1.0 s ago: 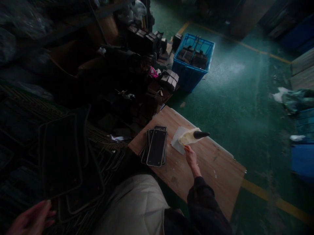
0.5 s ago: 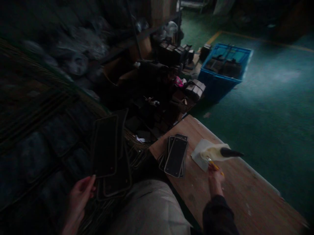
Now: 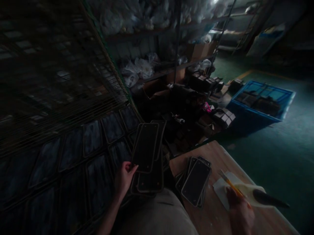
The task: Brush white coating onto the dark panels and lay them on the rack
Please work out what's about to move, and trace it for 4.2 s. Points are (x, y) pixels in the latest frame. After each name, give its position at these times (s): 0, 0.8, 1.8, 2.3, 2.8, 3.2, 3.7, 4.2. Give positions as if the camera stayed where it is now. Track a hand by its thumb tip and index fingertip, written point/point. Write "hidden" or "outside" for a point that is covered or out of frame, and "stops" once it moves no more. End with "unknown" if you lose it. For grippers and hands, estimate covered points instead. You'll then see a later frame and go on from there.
yellow-handled paintbrush: (234, 187) (147, 145) (136, 163) (129, 158) (130, 140) (118, 180) (140, 135) (136, 172)
dark rectangular panel with pale edging: (146, 148) (136, 157) (134, 157) (135, 157) (135, 158) (134, 156) (135, 157) (137, 157)
left hand: (136, 165)/(131, 164) (127, 174)/(127, 175) (125, 176)/(125, 176) (124, 175)/(126, 176) (124, 175)/(126, 176) (122, 174)/(126, 176) (122, 175)/(127, 175) (124, 177)/(128, 176)
right hand: (242, 193)/(238, 189) (152, 151)/(153, 146) (139, 171)/(139, 166) (133, 156)/(136, 155) (131, 143)/(131, 140) (125, 182)/(125, 179) (142, 137)/(142, 134) (143, 175)/(140, 172)

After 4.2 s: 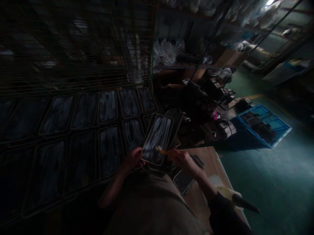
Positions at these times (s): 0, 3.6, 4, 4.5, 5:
yellow-handled paintbrush: (163, 152) (189, 157) (193, 160) (193, 157) (195, 158)
dark rectangular panel with pale edging: hidden (155, 137) (157, 137) (159, 138) (159, 142)
left hand: (144, 153)/(145, 153) (107, 165)/(110, 162) (166, 158)/(170, 155) (173, 156)/(173, 157) (142, 157)/(143, 157)
right hand: (171, 156)/(166, 153) (172, 155)/(177, 155) (177, 160)/(181, 159) stops

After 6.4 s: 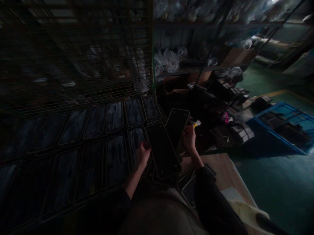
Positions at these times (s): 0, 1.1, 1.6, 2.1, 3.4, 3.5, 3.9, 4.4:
yellow-handled paintbrush: (194, 125) (192, 123) (212, 114) (217, 141) hidden hidden (211, 160) (194, 148)
dark rectangular panel with pale edging: (163, 149) (154, 154) (160, 156) (155, 155) (167, 153) (168, 153) (163, 150) hidden
dark rectangular panel with pale edging: (176, 127) (172, 127) (187, 113) (188, 147) (197, 169) (194, 169) (179, 156) (165, 152)
left hand: (151, 146)/(148, 144) (147, 148)/(151, 149) (151, 149)/(155, 148) (148, 145)/(147, 146) (164, 143)/(163, 141) (164, 142)/(164, 142) (163, 141)/(162, 143) (146, 140)/(148, 142)
right hand: (183, 131)/(186, 129) (182, 125)/(186, 125) (199, 114)/(203, 115) (203, 143)/(209, 145) (213, 171)/(223, 174) (210, 170)/(220, 173) (193, 157)/(199, 160) (175, 149)/(178, 147)

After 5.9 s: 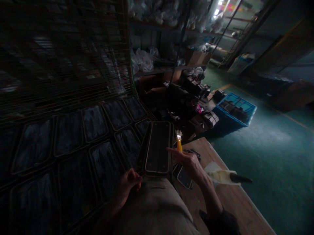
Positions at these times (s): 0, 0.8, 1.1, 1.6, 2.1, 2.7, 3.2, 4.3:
yellow-handled paintbrush: (180, 144) (175, 133) (171, 134) (168, 137) (169, 131) (166, 139) (165, 168) (156, 148)
left hand: (142, 177)/(136, 179) (122, 181)/(130, 187) (134, 198)/(134, 186) (135, 197)/(137, 190) (145, 167)/(143, 173) (148, 163)/(145, 169) stops
right hand: (176, 157)/(169, 149) (175, 146)/(170, 137) (173, 148)/(167, 140) (175, 148)/(170, 142) (174, 136)/(172, 132) (169, 144)/(167, 143) (174, 169)/(169, 168) (165, 149)/(161, 148)

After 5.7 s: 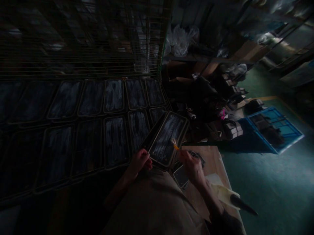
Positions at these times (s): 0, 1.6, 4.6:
yellow-handled paintbrush: (176, 147) (188, 129) (234, 202)
right hand: (181, 156)/(177, 153) (195, 134)/(191, 131) (244, 208)/(239, 206)

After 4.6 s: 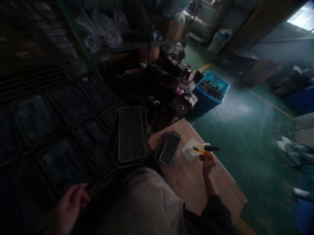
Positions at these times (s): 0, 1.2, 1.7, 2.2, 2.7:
yellow-handled paintbrush: (200, 151) (199, 153) (200, 154) (203, 161) (155, 120)
right hand: (206, 151)/(204, 152) (198, 153)/(196, 152) (204, 153)/(201, 153) (208, 160)/(206, 158) (165, 121)/(161, 119)

